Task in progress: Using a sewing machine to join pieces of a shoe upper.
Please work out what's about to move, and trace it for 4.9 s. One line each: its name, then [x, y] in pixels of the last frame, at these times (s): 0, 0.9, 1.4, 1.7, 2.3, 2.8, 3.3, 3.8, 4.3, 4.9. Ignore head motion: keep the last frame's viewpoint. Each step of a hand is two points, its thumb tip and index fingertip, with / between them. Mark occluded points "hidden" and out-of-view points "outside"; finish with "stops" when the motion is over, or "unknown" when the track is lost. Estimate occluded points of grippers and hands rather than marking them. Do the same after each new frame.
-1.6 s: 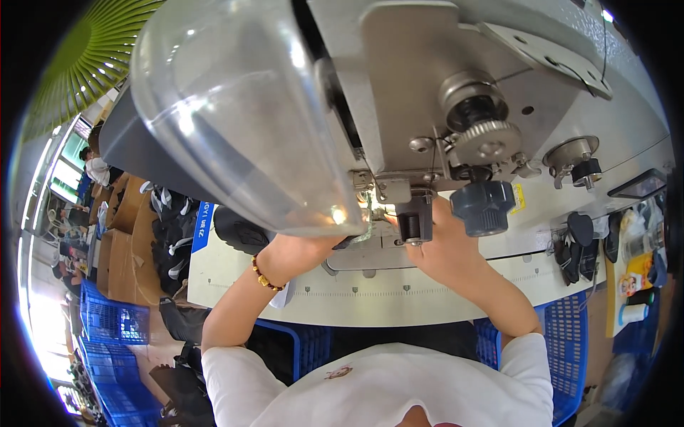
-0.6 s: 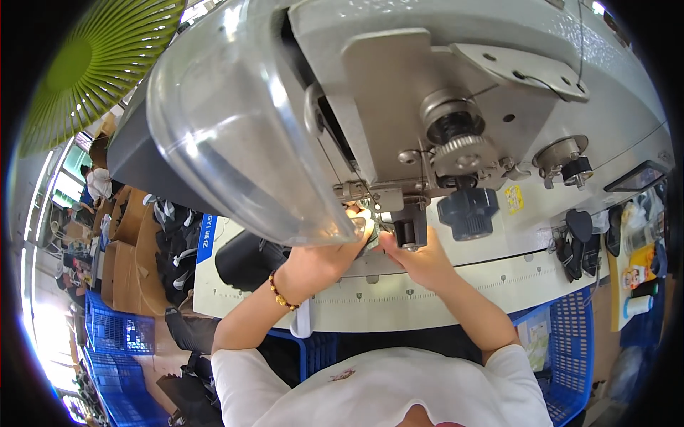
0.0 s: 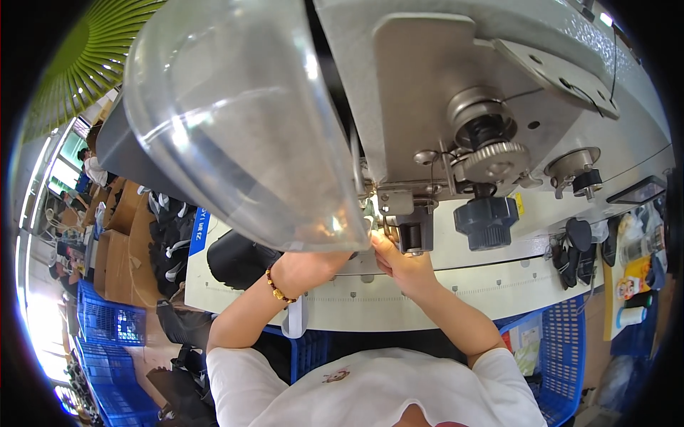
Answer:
black shoe upper with white lining: [242, 257] [249, 231] [239, 243] [239, 234] [247, 229] [248, 230] [289, 331] [302, 330] [300, 326] [301, 316]
left hand: [352, 243]/[369, 229] [339, 226]/[343, 227] [329, 231]/[343, 220] [328, 225]/[346, 212] [340, 224]/[349, 213] [335, 221]/[343, 210] [321, 253]/[341, 234] [341, 263]/[361, 245] [338, 263]/[359, 245] [334, 251]/[340, 246]
right hand: [378, 234]/[383, 257] [402, 244]/[411, 252] [401, 243]/[413, 254] [401, 241]/[414, 252] [403, 243]/[413, 252] [402, 242]/[413, 251] [400, 245]/[412, 254] [400, 256]/[412, 259] [399, 255]/[408, 255] [405, 257]/[408, 256]

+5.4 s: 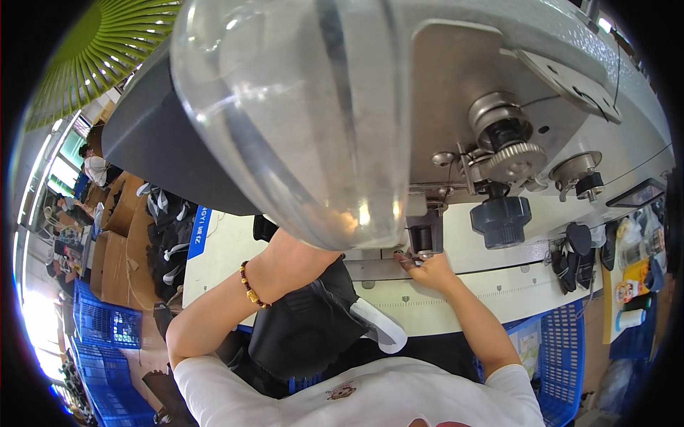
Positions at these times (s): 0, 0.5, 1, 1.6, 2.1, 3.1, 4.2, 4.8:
black shoe upper with white lining: [306, 315] [318, 316] [317, 298] [337, 304] [333, 306] [348, 294] [401, 295] [382, 307]
metal thread snips: [414, 259] [414, 259] [441, 249] [374, 277] [387, 291] [391, 270] hidden hidden
left hand: [336, 245]/[336, 247] [344, 245]/[355, 232] [325, 216]/[300, 197] [349, 222]/[342, 192] [357, 231]/[360, 216] [353, 209]/[356, 207] [350, 234]/[357, 223] [323, 199]/[333, 183]
right hand: [404, 262]/[410, 262] [404, 261]/[408, 260] [424, 243]/[424, 254] [357, 273]/[366, 283] [364, 282]/[379, 301] [370, 262]/[382, 276] [409, 260]/[414, 253] [391, 270]/[395, 257]

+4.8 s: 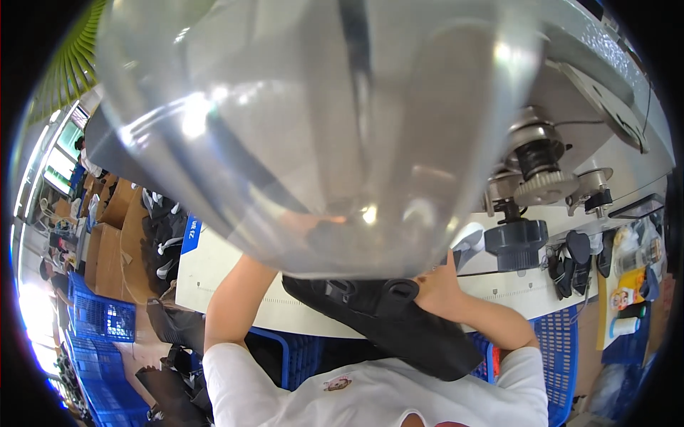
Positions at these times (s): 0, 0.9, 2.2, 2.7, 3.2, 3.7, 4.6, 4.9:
black shoe upper with white lining: [379, 310] [353, 299] [339, 301] [349, 302] [340, 312] [337, 304] [325, 307] [321, 310]
metal thread snips: hidden [398, 261] [397, 262] [412, 269] hidden hidden [409, 269] [407, 266]
left hand: [322, 197]/[332, 181] [367, 290]/[312, 231] [308, 263]/[284, 242] [310, 255]/[292, 224] [303, 229]/[283, 208] [292, 214]/[285, 189] [295, 194]/[304, 186] [295, 191]/[305, 181]
right hand: [389, 272]/[394, 259] [371, 265]/[387, 280] [373, 249]/[376, 254] [387, 252]/[397, 255] [384, 249]/[386, 250] [383, 253]/[387, 250] [381, 263]/[378, 263] [382, 261]/[379, 262]

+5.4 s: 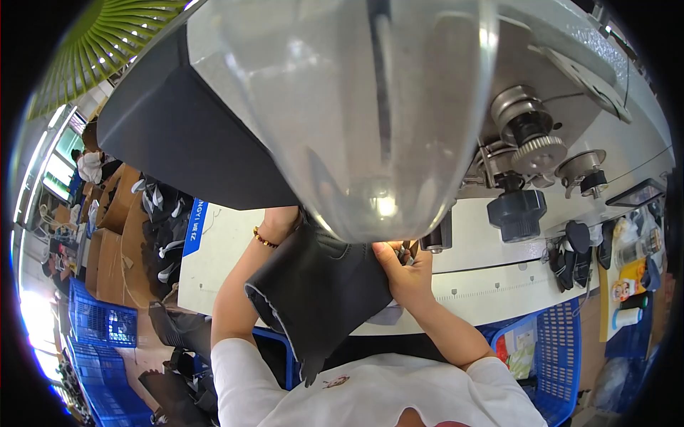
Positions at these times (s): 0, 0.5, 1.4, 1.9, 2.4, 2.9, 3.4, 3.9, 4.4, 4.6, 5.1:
black shoe upper with white lining: [318, 283] [315, 272] [306, 254] [308, 264] [301, 261] [299, 255] [296, 244] [295, 234] stops
metal thread snips: [406, 254] [402, 250] [396, 253] [407, 253] [402, 248] [394, 244] [385, 245] [375, 239] [391, 229] [383, 242] [413, 252]
left hand: [299, 162]/[309, 154] [280, 172]/[291, 162] [207, 202]/[216, 189] [281, 292]/[265, 273] [259, 276]/[257, 252] [260, 247]/[253, 235] [246, 215]/[248, 199] [236, 197]/[232, 171] [348, 273]/[346, 247] [341, 265]/[342, 237] [329, 239]/[331, 227]
right hand: [379, 248]/[378, 250] [378, 242]/[374, 237] [373, 247]/[370, 262] [382, 244]/[376, 256] [378, 240]/[375, 257] [376, 237]/[366, 242] [360, 240]/[354, 252] [350, 231]/[341, 247] [360, 233]/[378, 253] [361, 237]/[371, 256] [390, 235]/[389, 262]

